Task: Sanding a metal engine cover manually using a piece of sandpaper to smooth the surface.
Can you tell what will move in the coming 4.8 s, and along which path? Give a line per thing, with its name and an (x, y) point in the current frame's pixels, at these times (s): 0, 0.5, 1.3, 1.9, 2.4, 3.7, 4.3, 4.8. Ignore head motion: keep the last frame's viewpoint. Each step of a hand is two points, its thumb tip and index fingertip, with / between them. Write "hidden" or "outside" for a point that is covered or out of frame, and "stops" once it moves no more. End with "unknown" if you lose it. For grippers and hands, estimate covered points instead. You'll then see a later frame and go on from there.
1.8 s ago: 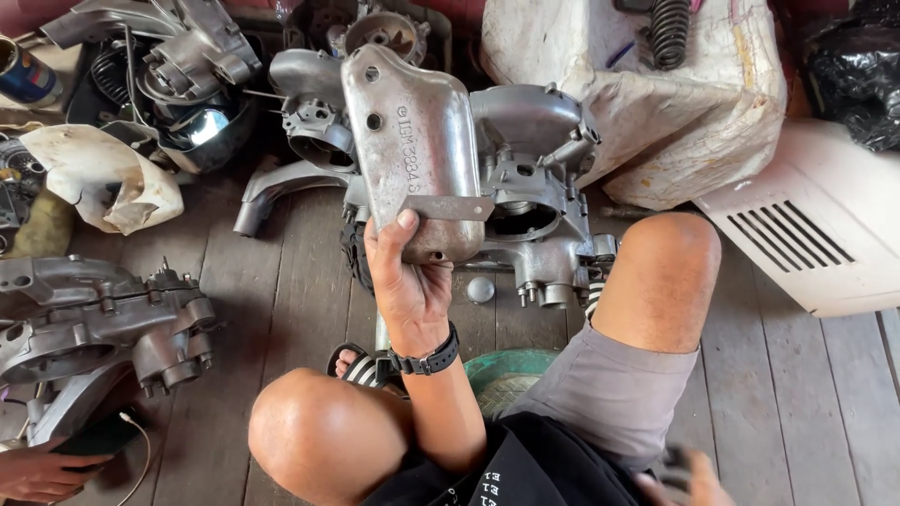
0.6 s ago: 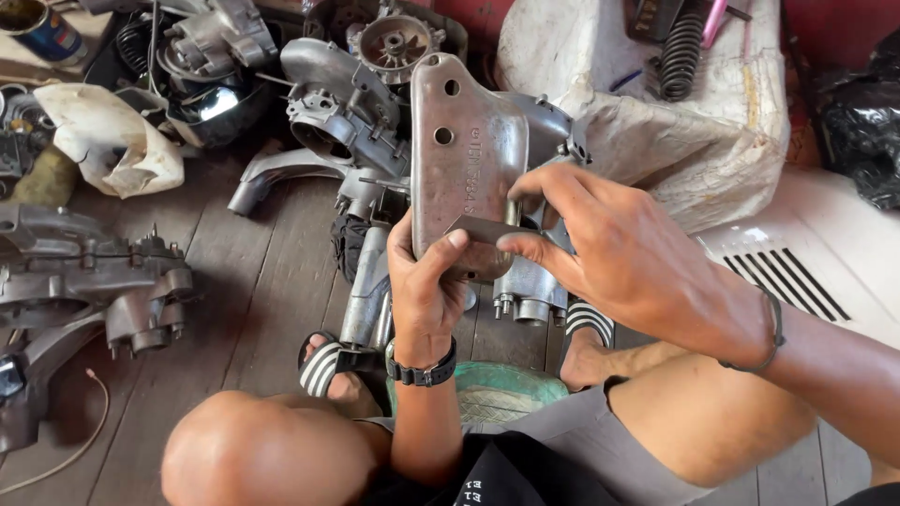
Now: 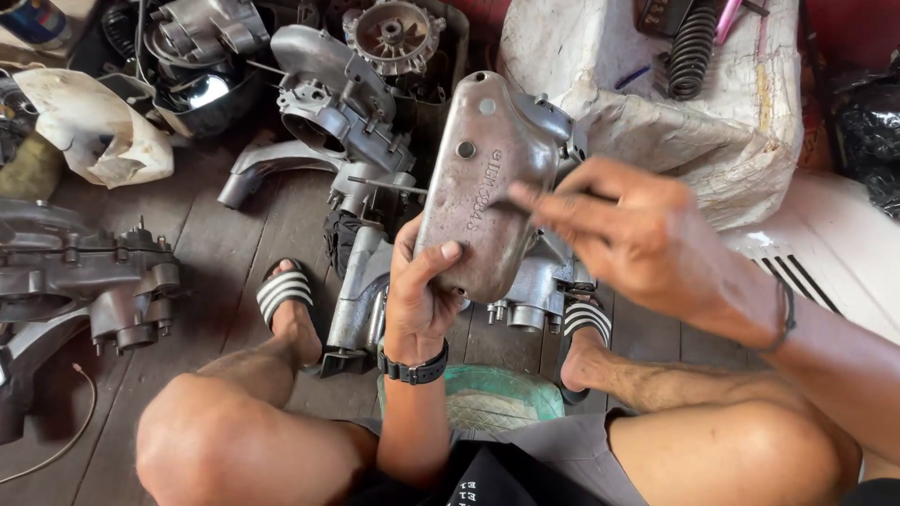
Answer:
silver metal engine cover: (485, 186) (492, 193) (517, 191) (520, 191) (520, 194) (501, 191) (417, 217) (256, 331)
dark flat sanding strip: (527, 205) (512, 247) (554, 262) (570, 236) (550, 270) (550, 226) (502, 229) (374, 285)
left hand: (448, 248)/(458, 207) (448, 251)/(465, 222) (463, 246)/(486, 203) (463, 247)/(493, 207) (460, 249)/(483, 206) (447, 245)/(464, 223) (366, 285)/(380, 237) (229, 423)/(241, 345)
right hand: (554, 223)/(514, 199) (545, 272)/(504, 242) (571, 281)/(538, 253) (582, 248)/(563, 232) (564, 283)/(535, 265) (571, 241)/(547, 209) (529, 253)/(496, 217) (415, 296)/(359, 273)

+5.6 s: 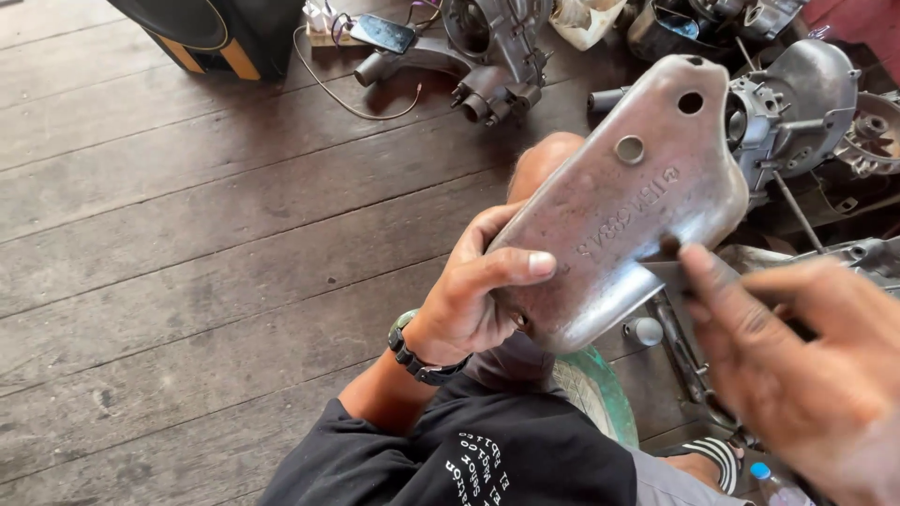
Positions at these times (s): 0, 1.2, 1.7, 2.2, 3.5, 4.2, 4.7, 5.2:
silver metal engine cover: (626, 208) outside outside outside outside outside outside outside
dark flat sanding strip: (682, 275) hidden hidden outside outside outside outside outside
left hand: (537, 267)/(575, 215) (762, 257)/(790, 236) outside outside outside outside outside outside

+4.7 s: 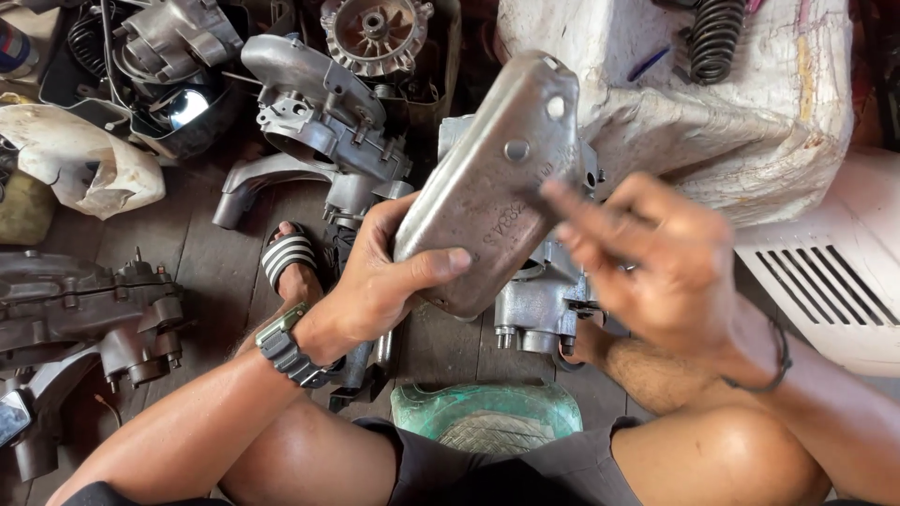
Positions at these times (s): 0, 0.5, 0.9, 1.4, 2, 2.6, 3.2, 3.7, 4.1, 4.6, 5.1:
dark flat sanding strip: (551, 205) (538, 229) (554, 217) (568, 195) (582, 191) (579, 206) (584, 192) (553, 243) (576, 200) (555, 240) (531, 256)
left hand: (453, 267)/(468, 216) (459, 262)/(470, 201) (456, 256)/(472, 200) (452, 253)/(477, 200) stops
right hand: (556, 253)/(546, 218) (551, 251)/(533, 215) (563, 244)/(550, 209) (566, 238)/(558, 200) (575, 233)/(567, 190) (583, 239)/(566, 197) (579, 229)/(571, 191) (566, 267)/(543, 230) (576, 242)/(566, 201) (564, 271)/(545, 232) (560, 269)/(540, 228)

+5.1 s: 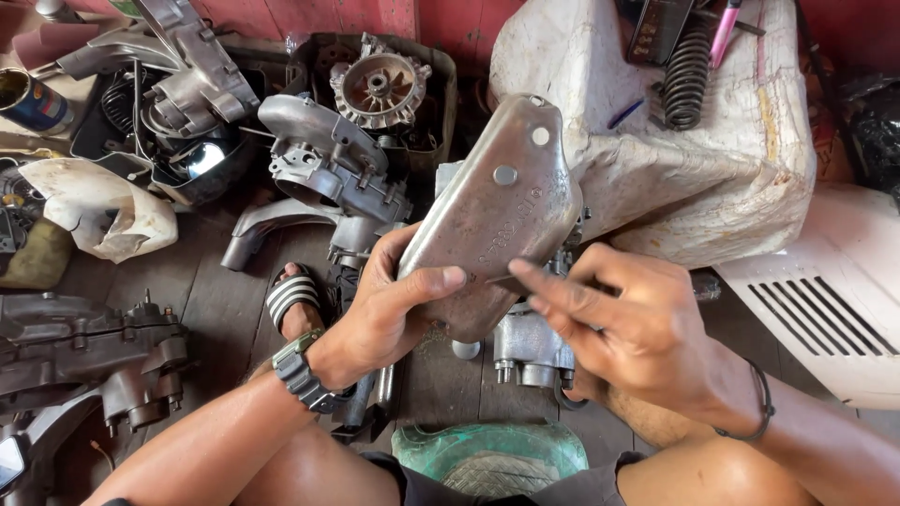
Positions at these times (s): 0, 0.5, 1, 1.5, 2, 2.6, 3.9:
silver metal engine cover: (495, 219) (492, 221) (490, 211) (502, 219) (504, 223) (509, 228) (512, 225)
dark flat sanding strip: (520, 285) (555, 250) (552, 242) (542, 251) (539, 260) (567, 236) (566, 242)
left hand: (447, 281)/(466, 236) (450, 285)/(468, 236) (449, 282)/(469, 235) (470, 299)/(480, 250) (472, 302)/(482, 258) (475, 308)/(487, 257) (480, 307)/(491, 288)
right hand: (548, 297)/(526, 260) (562, 274)/(549, 242) (552, 284)/(542, 245) (553, 284)/(535, 250) (558, 281)/(533, 247) (574, 262)/(562, 224) (584, 249)/(578, 227)

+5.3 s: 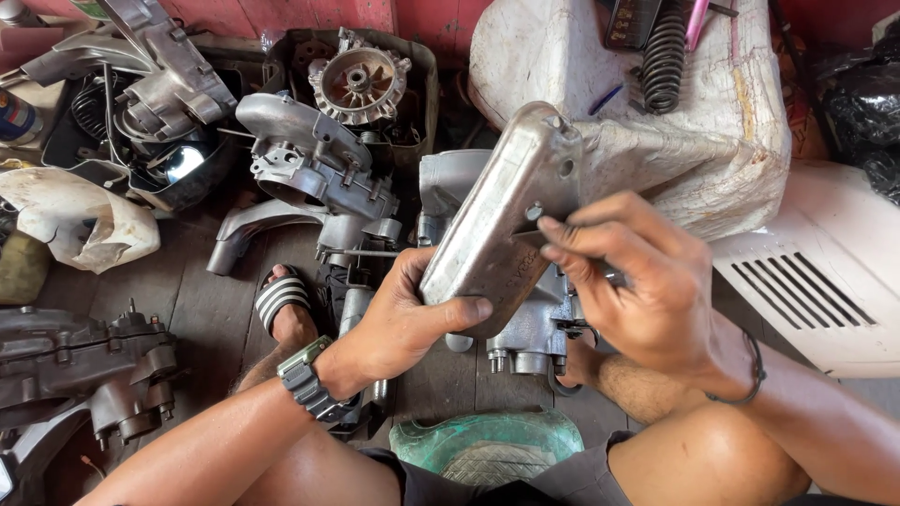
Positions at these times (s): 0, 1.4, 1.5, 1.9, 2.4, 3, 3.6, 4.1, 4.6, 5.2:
dark flat sanding strip: (543, 238) (540, 245) (562, 219) (544, 249) (553, 241) (543, 246) (559, 220) (557, 223) (557, 230) (546, 244)
left hand: (478, 313)/(493, 276) (479, 331)/(488, 312) stops
right hand: (546, 250)/(546, 243) (552, 252)/(550, 227) (555, 245)/(557, 221) (546, 256)/(557, 240) (552, 253)/(564, 237) (552, 254)/(561, 237) (553, 249)/(564, 234) (553, 247)/(563, 234) (552, 251)/(561, 235) (550, 253)/(558, 241)

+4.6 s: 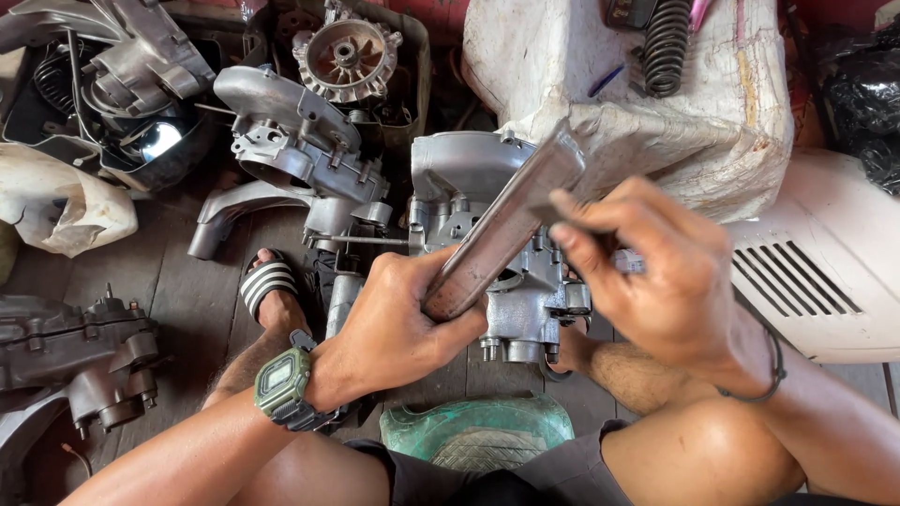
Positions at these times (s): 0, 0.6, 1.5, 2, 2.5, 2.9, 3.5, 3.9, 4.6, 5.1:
silver metal engine cover: (503, 225) (504, 225) (504, 217) (503, 217) (502, 219) (501, 225) (489, 225) stops
dark flat sanding strip: (557, 216) (545, 231) (562, 205) (556, 209) (544, 231) (551, 231) (528, 231) (530, 211) (524, 225) (511, 238)
left hand: (471, 317)/(473, 305) (472, 316)/(477, 300) (476, 316)/(478, 297) (476, 314)/(479, 296) (476, 319)/(482, 296) (476, 318)/(473, 300) (472, 318)/(477, 283) (466, 305)/(475, 267) (465, 310)/(475, 278) (469, 304)/(477, 275)
right hand: (551, 239)/(561, 222) (549, 240)/(558, 228) (553, 232)/(564, 222) (549, 235)/(557, 226) (545, 247)/(548, 231) (552, 234)/(563, 224) (534, 233)/(536, 215) (526, 223)/(531, 201) (523, 252)/(515, 216) (528, 258)/(510, 227)

